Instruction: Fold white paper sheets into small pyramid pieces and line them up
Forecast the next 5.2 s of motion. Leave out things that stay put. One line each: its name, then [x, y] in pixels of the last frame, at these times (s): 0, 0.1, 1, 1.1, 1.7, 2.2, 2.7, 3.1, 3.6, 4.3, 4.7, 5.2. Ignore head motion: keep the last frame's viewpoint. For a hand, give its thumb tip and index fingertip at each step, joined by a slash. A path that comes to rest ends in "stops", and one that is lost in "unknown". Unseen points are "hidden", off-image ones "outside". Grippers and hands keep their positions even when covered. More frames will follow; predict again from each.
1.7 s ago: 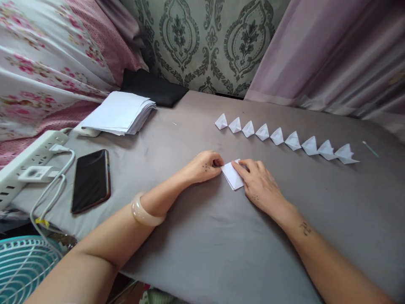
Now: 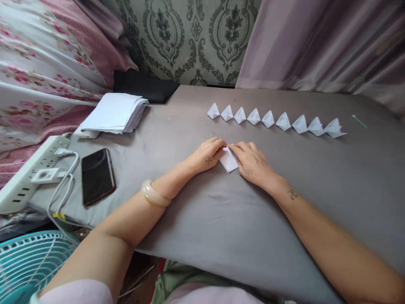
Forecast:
left hand: [225, 150]/[228, 150] [227, 152]/[228, 151] [230, 158]/[227, 156] [230, 158]/[228, 156] [229, 158]/[232, 157] [224, 157]/[225, 155] [218, 162]/[220, 164] [220, 162]/[224, 159] [223, 162]/[226, 157] [220, 154]/[220, 156] [223, 154]/[219, 159] [224, 152]/[218, 157]
right hand: [239, 157]/[225, 149] [238, 156]/[226, 149] [241, 156]/[231, 146] [243, 155]/[233, 147] [246, 163]/[233, 156] [235, 174]/[226, 163] [233, 170]/[226, 165] [237, 167]/[227, 159] [231, 173]/[228, 156] [242, 160]/[238, 161] [244, 157]/[242, 163] [241, 155]/[246, 162]

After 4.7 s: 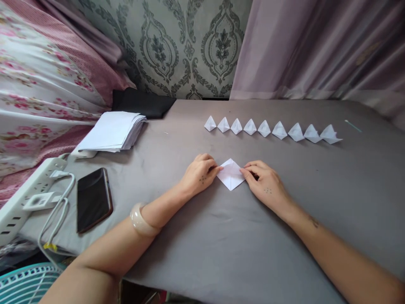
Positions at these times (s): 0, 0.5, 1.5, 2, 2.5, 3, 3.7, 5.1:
left hand: [222, 168]/[218, 172] [223, 165]/[217, 171] [222, 167]/[216, 171] [223, 167]/[216, 172] [222, 167]/[216, 171] [221, 159]/[216, 170] [215, 167]/[211, 172] [213, 169]/[213, 170]
right hand: [243, 170]/[241, 176] [240, 167]/[246, 175] [244, 163]/[247, 175] [244, 172]/[248, 177] [248, 174]/[250, 169] [235, 170]/[226, 168] [227, 181]/[219, 170] [226, 182]/[220, 172]

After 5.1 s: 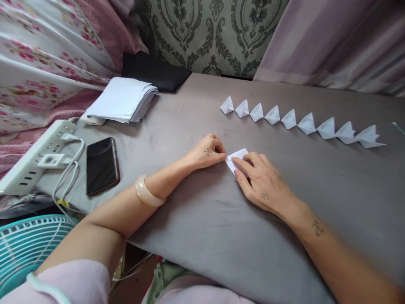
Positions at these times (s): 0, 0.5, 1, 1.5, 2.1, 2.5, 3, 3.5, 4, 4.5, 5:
white folded paper piece: [237, 161] [237, 162] [243, 165] [246, 171] [236, 164] [244, 162] [246, 153] [242, 159] [237, 157] stops
left hand: [225, 156]/[224, 157] [224, 157]/[225, 157] [233, 160]/[229, 158] [240, 166]/[237, 156] [251, 154]/[241, 156] [253, 166]/[247, 155] [241, 156]/[239, 156] [234, 165]/[235, 165] [228, 157]/[223, 167] [232, 152]/[226, 162] [230, 153]/[225, 161]
right hand: [237, 172]/[232, 160] [242, 169]/[238, 167] [248, 162]/[246, 148] [249, 163]/[249, 144] [248, 165]/[246, 154] [264, 151]/[256, 153] [258, 158]/[255, 152] [253, 167]/[246, 167] [252, 158]/[250, 163] [248, 156]/[251, 163] [247, 155]/[253, 163]

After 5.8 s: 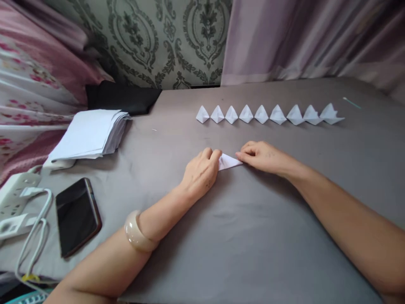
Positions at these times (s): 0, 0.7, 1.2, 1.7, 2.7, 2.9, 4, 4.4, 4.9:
white folded paper piece: [227, 161] [226, 162] [226, 162] [220, 164] [218, 163] [220, 164] [222, 161] [223, 164] [222, 160]
left hand: [217, 162]/[217, 161] [219, 162]/[223, 162] [218, 163]/[222, 164] [206, 157]/[212, 156] [195, 153]/[200, 152] [209, 161]/[218, 160] [220, 169]/[222, 152] [222, 169]/[222, 149] [227, 161]/[220, 147]
right hand: [235, 156]/[243, 167] [240, 160]/[248, 167] [247, 149]/[246, 147] [233, 168]/[224, 165] [218, 185]/[209, 172] [221, 186]/[212, 171] [232, 165]/[229, 160] [233, 167]/[232, 164] [233, 158]/[229, 147]

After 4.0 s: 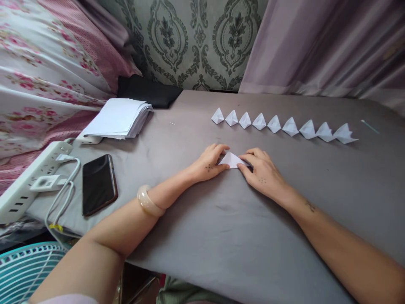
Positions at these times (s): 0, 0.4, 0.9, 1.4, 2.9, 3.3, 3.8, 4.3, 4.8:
white folded paper piece: [231, 160] [232, 162] [232, 156] [242, 164] [237, 149] [232, 149] [239, 156] [239, 165] [244, 190]
left hand: [228, 167]/[232, 152] [230, 167]/[233, 149] [237, 157]/[232, 146] [243, 165]/[238, 161] [233, 158]/[230, 154] [231, 156]/[228, 152] [242, 166]/[238, 152] [240, 161]/[241, 168] [243, 192]/[239, 200]
right hand: [239, 165]/[237, 160] [241, 167]/[240, 164] [244, 156]/[240, 146] [249, 154]/[247, 155] [249, 158]/[245, 142] [242, 163]/[238, 145] [242, 156]/[235, 159] [246, 167]/[235, 170] [254, 188]/[246, 194]

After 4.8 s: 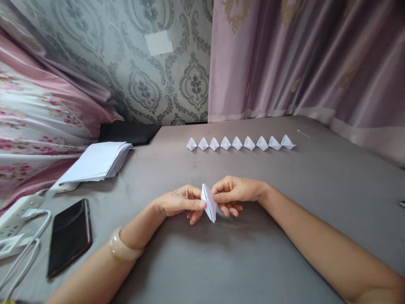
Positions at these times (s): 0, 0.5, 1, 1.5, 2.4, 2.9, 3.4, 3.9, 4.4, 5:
white folded paper piece: [209, 203] [206, 184] [204, 173] [202, 178] [207, 175] [205, 171] [208, 176] [204, 172] [206, 187] [203, 188]
left hand: [207, 204]/[209, 214] [206, 185]/[204, 185] [204, 178]/[195, 173] [206, 180]/[205, 174] [203, 176]/[201, 174] [202, 176]/[199, 174] [208, 184]/[205, 184] [206, 180]/[199, 184] [202, 184]/[198, 187] [198, 194]/[202, 190]
right hand: [214, 199]/[213, 206] [208, 183]/[211, 187] [206, 177]/[211, 173] [206, 182]/[203, 176] [210, 169]/[209, 170] [207, 171]/[207, 167] [209, 168]/[208, 173] [206, 170]/[206, 176] [208, 182]/[214, 192] [214, 189]/[207, 192]

